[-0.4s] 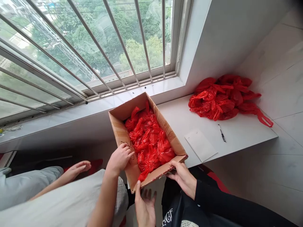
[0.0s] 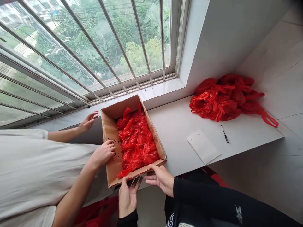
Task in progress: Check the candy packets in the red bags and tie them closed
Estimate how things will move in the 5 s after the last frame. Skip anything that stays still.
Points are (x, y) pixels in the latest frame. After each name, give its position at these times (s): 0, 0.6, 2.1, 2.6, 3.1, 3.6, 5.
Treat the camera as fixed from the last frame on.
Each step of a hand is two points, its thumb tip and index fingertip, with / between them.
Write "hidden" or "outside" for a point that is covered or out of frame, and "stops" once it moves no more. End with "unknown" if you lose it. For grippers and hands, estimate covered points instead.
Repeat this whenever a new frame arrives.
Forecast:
cardboard box of red bags: (133, 141) (130, 128) stops
white notepad: (204, 147) (204, 147) (205, 138) stops
black pen: (225, 134) (225, 134) (231, 126) (231, 125) (228, 127) (229, 126) hidden
left hand: (134, 162)/(131, 159) (175, 163)/(172, 158) (200, 142)/(199, 136) (198, 142)/(196, 136) (192, 144)/(191, 138) (195, 143)/(195, 136) (191, 142)/(192, 137)
right hand: (150, 164)/(151, 166) (214, 142)/(214, 143) (232, 129)/(231, 128) (233, 129)/(232, 126) (230, 131)/(231, 128) (231, 130)/(232, 127) (198, 102)/(197, 105)

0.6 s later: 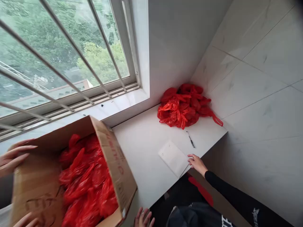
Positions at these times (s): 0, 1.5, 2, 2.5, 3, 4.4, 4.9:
red plastic bag of candy: hidden hidden hidden hidden hidden (161, 126) (173, 156)
black pen: (191, 139) (196, 134) (196, 133) (195, 135) (195, 134) hidden (196, 140)
left hand: (147, 207)/(144, 197) (174, 159)/(171, 153) (171, 159)/(168, 153) (167, 162)/(165, 156) (170, 160)/(168, 153) (166, 161)/(166, 155) (168, 161)/(164, 156)
right hand: (185, 157)/(186, 157) (198, 137)/(197, 136) (198, 136)/(197, 134) (197, 139)/(197, 136) (197, 138)/(197, 135) (163, 120)/(163, 122) (174, 153)/(170, 152)

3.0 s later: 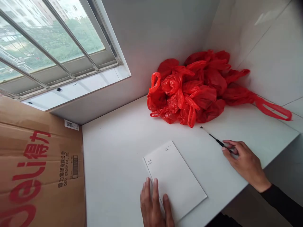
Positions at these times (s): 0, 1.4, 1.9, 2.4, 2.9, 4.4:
red plastic bag of candy: hidden (131, 121) (157, 202) (160, 208) (164, 223) outside
black pen: (219, 142) hidden (225, 155) stops
left hand: (161, 196)/(156, 181) (155, 194)/(154, 182) (145, 208)/(138, 191) (155, 200)/(152, 186) (165, 222)/(164, 221) outside
right hand: (225, 150)/(225, 143) (134, 106)/(138, 112) (159, 191)/(148, 186) (159, 197)/(156, 191) (168, 195)/(172, 192) (190, 225)/(179, 225)

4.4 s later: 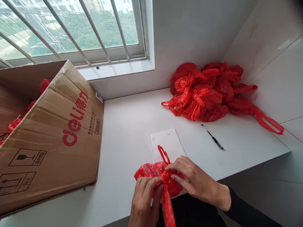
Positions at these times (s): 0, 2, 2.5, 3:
red plastic bag of candy: (159, 178) (148, 188) (151, 194) (150, 202)
left hand: (157, 187)/(162, 182) (102, 193)/(110, 185) (140, 193)/(132, 207) (130, 199)/outside
right hand: (175, 175)/(167, 172) (180, 190)/(171, 189) (174, 193)/(167, 201) (166, 203)/(161, 202)

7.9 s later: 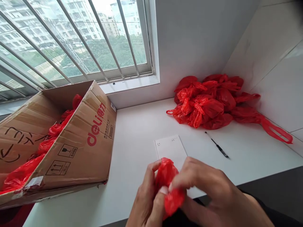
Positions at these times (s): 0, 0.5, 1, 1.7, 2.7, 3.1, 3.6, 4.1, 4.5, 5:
red plastic bag of candy: (167, 184) (162, 188) (158, 186) (163, 176) (167, 164) (166, 171) (166, 169) (166, 169) (163, 164) (165, 164)
left hand: (164, 187)/(161, 169) (156, 167)/(162, 174) (154, 184)/(160, 175) (140, 193)/(146, 184) (154, 166)/(150, 173) (167, 168)/(165, 152) (166, 167)/(165, 151) (165, 165)/(165, 150) (162, 174)/(157, 159) (169, 173)/(165, 157)
right hand: (179, 203)/(175, 199) (171, 173)/(169, 172) (166, 162)/(157, 163) (182, 151)/(182, 154) (194, 136)/(183, 137) (170, 164)/(163, 151) (169, 163)/(164, 149) (168, 160)/(163, 150) (168, 165)/(162, 166) (167, 176)/(168, 178)

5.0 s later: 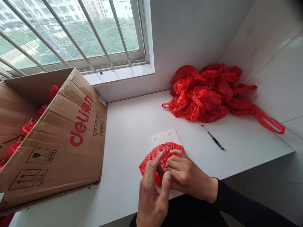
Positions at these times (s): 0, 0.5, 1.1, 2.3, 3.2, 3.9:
red plastic bag of candy: (162, 163) (166, 165) (164, 164) (165, 160) (133, 122) (125, 115)
left hand: (166, 173)/(162, 155) (155, 183)/(153, 174) (144, 183)/(147, 178) (161, 169)/(163, 153) (128, 125)/(131, 117) (119, 110)/(121, 108)
right hand: (164, 175)/(165, 178) (177, 161)/(177, 140) (183, 148)/(183, 150) (177, 152)/(174, 139) (183, 150)/(182, 147) (182, 151)/(181, 148)

